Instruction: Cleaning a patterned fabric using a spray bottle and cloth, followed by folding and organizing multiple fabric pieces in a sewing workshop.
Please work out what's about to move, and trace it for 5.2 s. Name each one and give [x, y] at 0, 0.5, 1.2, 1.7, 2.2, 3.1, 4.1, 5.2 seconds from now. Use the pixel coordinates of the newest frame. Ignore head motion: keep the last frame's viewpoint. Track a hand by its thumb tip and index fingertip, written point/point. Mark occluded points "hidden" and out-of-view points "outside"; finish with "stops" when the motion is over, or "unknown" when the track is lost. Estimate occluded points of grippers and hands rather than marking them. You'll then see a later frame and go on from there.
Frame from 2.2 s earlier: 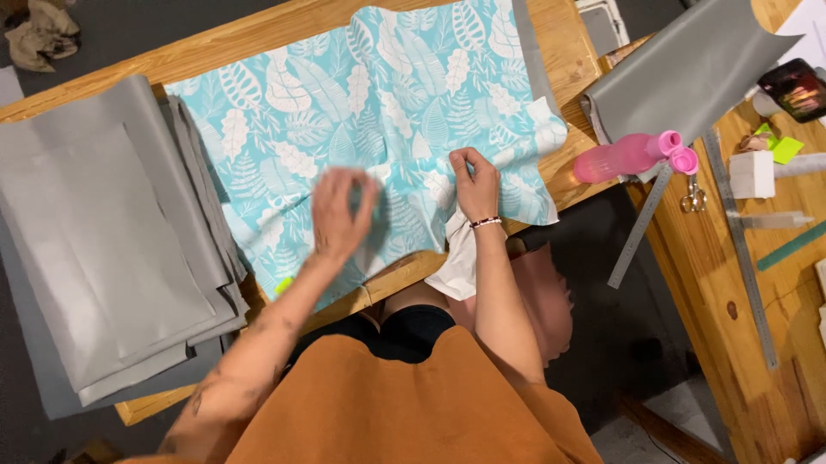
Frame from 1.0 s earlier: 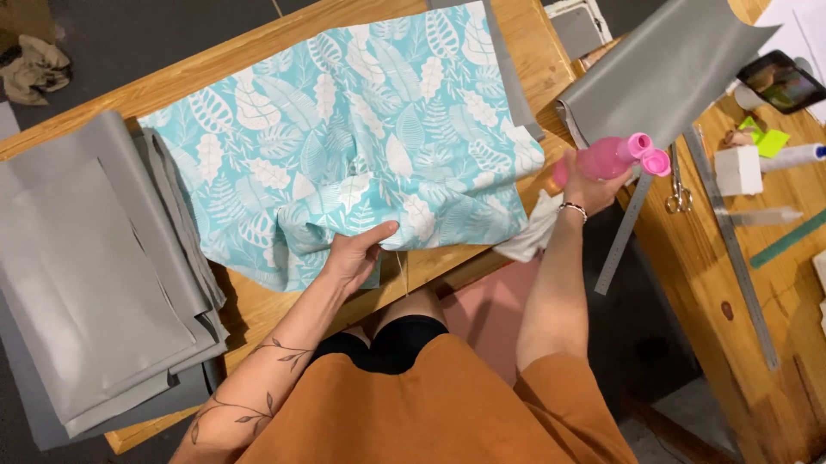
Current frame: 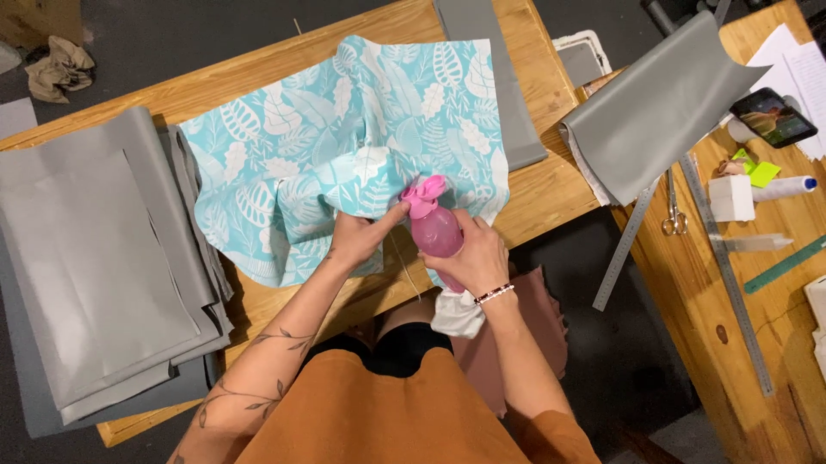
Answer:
turquoise leaf-patterned fabric: [346, 157] [346, 159] [348, 159] [354, 161] [369, 173] [362, 153] stops
pink plastic bottle: [436, 232] [427, 226] [433, 233] [481, 227] [584, 180] [599, 163] stops
white cleaning cloth: [457, 313] [521, 286] [453, 304] [459, 296] [530, 257] [528, 251] [381, 263] [405, 274]
left hand: [413, 207]/[383, 172] [392, 209]/[371, 192] [409, 213]/[389, 194] [400, 215]/[360, 212] [424, 311]/[411, 311] [372, 209]/[346, 159] [328, 208]/[342, 232] [381, 249]/[383, 237]
right hand: [421, 260]/[449, 220] [427, 264]/[447, 212] [419, 259]/[441, 222] [455, 241]/[491, 216] [558, 177]/[594, 178] [560, 207]/[583, 207] [425, 233]/[424, 190] [422, 245]/[424, 240]

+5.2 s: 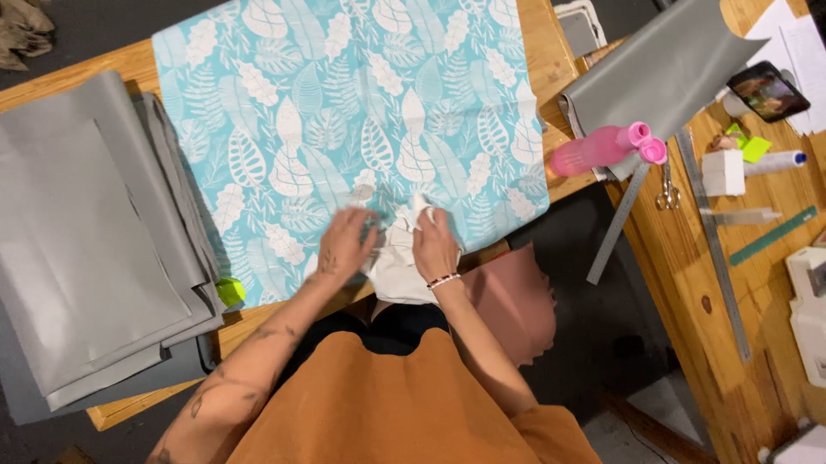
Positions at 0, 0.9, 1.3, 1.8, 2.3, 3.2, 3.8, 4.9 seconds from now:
white cleaning cloth: [400, 258] [402, 265] [404, 264] [408, 262] [417, 262] [426, 258] [429, 260] [432, 250]
left hand: [377, 232]/[379, 220] [390, 249]/[377, 180] [389, 253]/[376, 180] [391, 251]/[376, 179] [392, 252]/[374, 181] [391, 253]/[373, 181] [391, 253]/[373, 182] [385, 255]/[367, 183]
right hand: [418, 228]/[419, 223] [396, 243]/[393, 230] [397, 250]/[396, 240] [395, 234]/[391, 222] [396, 244]/[390, 230] [396, 239]/[391, 226] [397, 250]/[393, 240] [384, 211]/[382, 198]

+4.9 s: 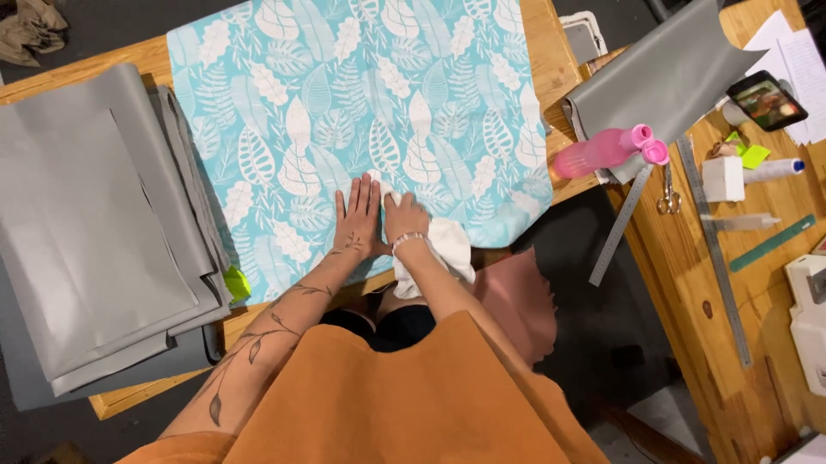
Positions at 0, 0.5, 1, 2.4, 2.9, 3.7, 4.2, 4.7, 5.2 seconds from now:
white cleaning cloth: [439, 249] [436, 256] [441, 249] [438, 256] [442, 253] [441, 247] [440, 256] [441, 251] [424, 265]
left hand: [393, 253]/[377, 182] [394, 252]/[377, 181] [389, 251]/[376, 180] [397, 254]/[378, 182] [397, 257]/[376, 182] [390, 253]/[376, 179] [396, 256]/[377, 182] [380, 244]/[377, 181] [402, 268]/[376, 184]
right hand: [393, 210]/[390, 197] [404, 248]/[401, 240] [394, 211]/[391, 203] [404, 239]/[399, 230] [399, 225]/[393, 214] [398, 209]/[391, 198] [401, 238]/[398, 233] [396, 222]/[392, 213] [426, 205]/[433, 189]

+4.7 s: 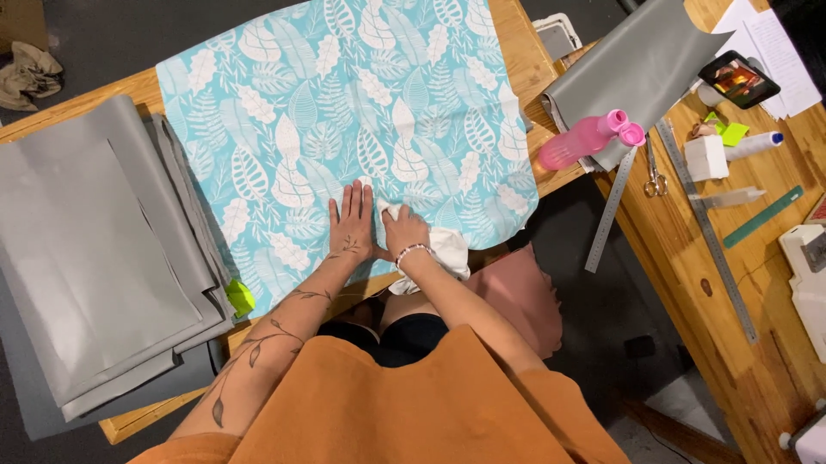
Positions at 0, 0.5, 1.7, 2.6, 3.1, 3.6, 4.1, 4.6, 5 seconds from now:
white cleaning cloth: [439, 250] [423, 265] [440, 257] [439, 256] [441, 249] [445, 257] [446, 247] [444, 255] [444, 246]
left hand: [378, 247]/[370, 186] [401, 268]/[369, 189] [392, 264]/[366, 204] [394, 262]/[364, 204] [383, 258]/[365, 203] [394, 262]/[365, 204] [389, 263]/[364, 205] [393, 264]/[365, 205] [385, 261]/[364, 205]
right hand: [392, 225]/[388, 217] [420, 206]/[425, 190] [392, 231]/[388, 215] [398, 256]/[393, 236] [395, 204]/[391, 190] [393, 257]/[392, 229] [401, 211]/[398, 190] [392, 256]/[392, 231] [387, 210]/[383, 199]

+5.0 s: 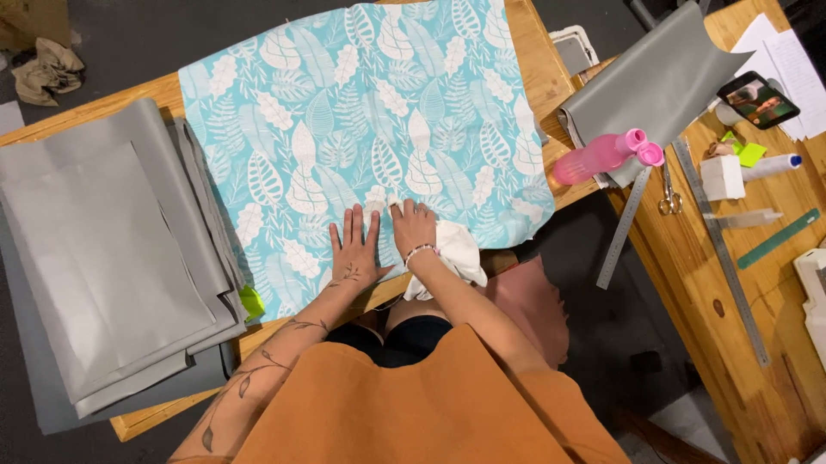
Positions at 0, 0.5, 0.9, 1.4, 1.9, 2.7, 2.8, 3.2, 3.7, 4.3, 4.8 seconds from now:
white cleaning cloth: [454, 255] [454, 262] [454, 263] [448, 255] [462, 292] [438, 294] [438, 292] [425, 285] [417, 285] [415, 288] [416, 300]
left hand: [395, 268]/[377, 212] [405, 270]/[378, 211] [405, 269]/[377, 210] [395, 269]/[376, 211] [402, 272]/[408, 263] [425, 300]/[435, 282] [428, 288]/[435, 273] [393, 255]/[398, 267] [373, 242]/[387, 252] [416, 272]/[402, 253] [410, 298]/[403, 296]
right hand: [398, 217]/[395, 206] [417, 239]/[405, 231] [410, 248]/[405, 240] [414, 212]/[413, 185] [463, 244]/[461, 245] [447, 252]/[423, 252] [446, 249]/[427, 248] [451, 249]/[441, 247] [446, 253]/[434, 244] [435, 252]/[423, 246] [428, 279]/[441, 270]

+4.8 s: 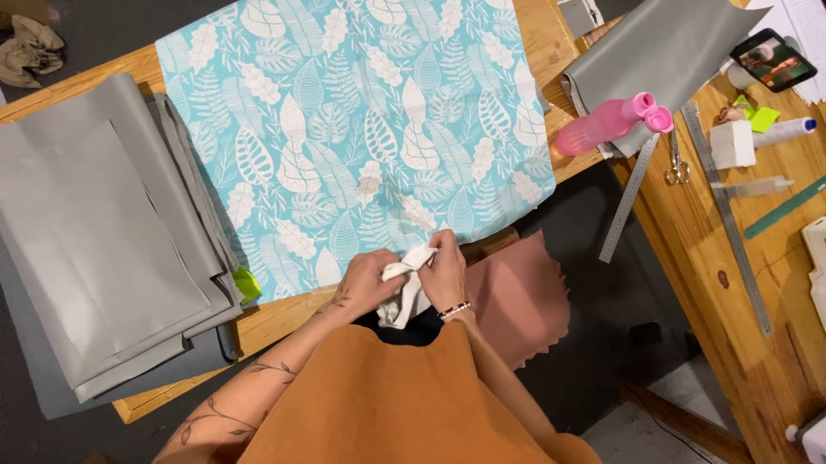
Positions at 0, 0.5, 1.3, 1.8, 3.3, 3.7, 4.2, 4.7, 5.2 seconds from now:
turquoise leaf-patterned fabric: [359, 129] [359, 129] [359, 129] [359, 129] [370, 124] [339, 118] [258, 141] [245, 166] [290, 153]
white cleaning cloth: [409, 281] [424, 259] [410, 259] [399, 253] [456, 261] [463, 258] [511, 191] [449, 154] [414, 102]
left hand: [403, 279]/[396, 277] [435, 300]/[436, 267] [390, 238]/[382, 186] [375, 227]/[363, 180] [278, 133]/[234, 139] [186, 108]/[166, 105] [42, 170]/[48, 174] outside [276, 184]/[182, 77]
right hand: [421, 259]/[434, 249] [436, 235]/[427, 240] [388, 219]/[389, 208] [387, 179]/[380, 183] [468, 215]/[474, 216] [472, 211]/[492, 227] [441, 132]/[438, 114] [377, 93]/[362, 89] [357, 11]/[355, 18]

